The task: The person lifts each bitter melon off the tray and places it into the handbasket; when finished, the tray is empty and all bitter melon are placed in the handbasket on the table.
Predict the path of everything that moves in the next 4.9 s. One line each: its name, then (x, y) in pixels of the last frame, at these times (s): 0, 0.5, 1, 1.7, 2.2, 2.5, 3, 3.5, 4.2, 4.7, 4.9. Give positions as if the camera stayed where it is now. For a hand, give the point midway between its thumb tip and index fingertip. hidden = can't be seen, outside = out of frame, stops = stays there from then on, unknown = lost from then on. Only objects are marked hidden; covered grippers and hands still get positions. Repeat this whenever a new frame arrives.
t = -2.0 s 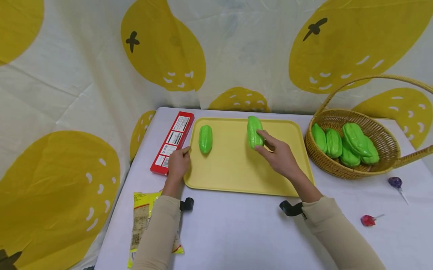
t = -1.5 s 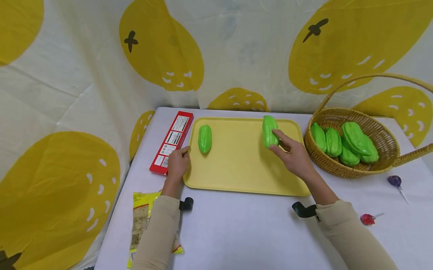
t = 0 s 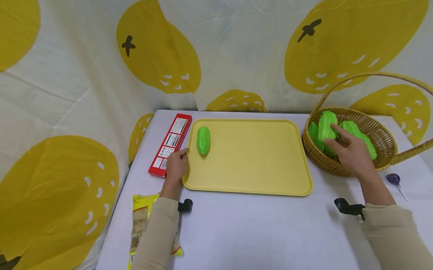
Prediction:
green bitter melon: (327, 127) (330, 132) (333, 134) (340, 135) (339, 135) (329, 135) stops
right hand: (334, 130) (337, 134) (342, 136) (350, 136) (352, 136) (353, 137) (351, 136) (343, 132) (306, 132) (265, 135) (249, 138)

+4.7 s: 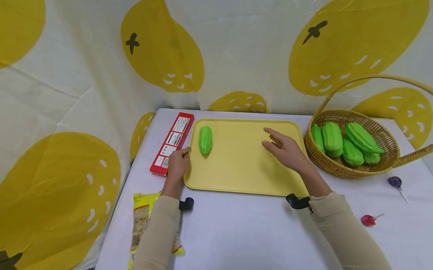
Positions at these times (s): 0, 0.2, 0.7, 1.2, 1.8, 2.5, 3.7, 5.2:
green bitter melon: (206, 140) (206, 140) (206, 140) (206, 140) (205, 138) (203, 139) (217, 135) (319, 123)
right hand: (268, 135) (252, 138) (224, 138) (210, 140) (203, 139) (203, 141) (221, 139) (326, 126)

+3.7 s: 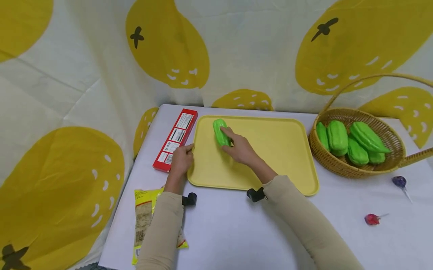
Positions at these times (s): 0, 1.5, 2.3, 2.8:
green bitter melon: (221, 133) (325, 121) (359, 132) (358, 136)
right hand: (225, 136) (332, 125) (367, 132) (368, 136)

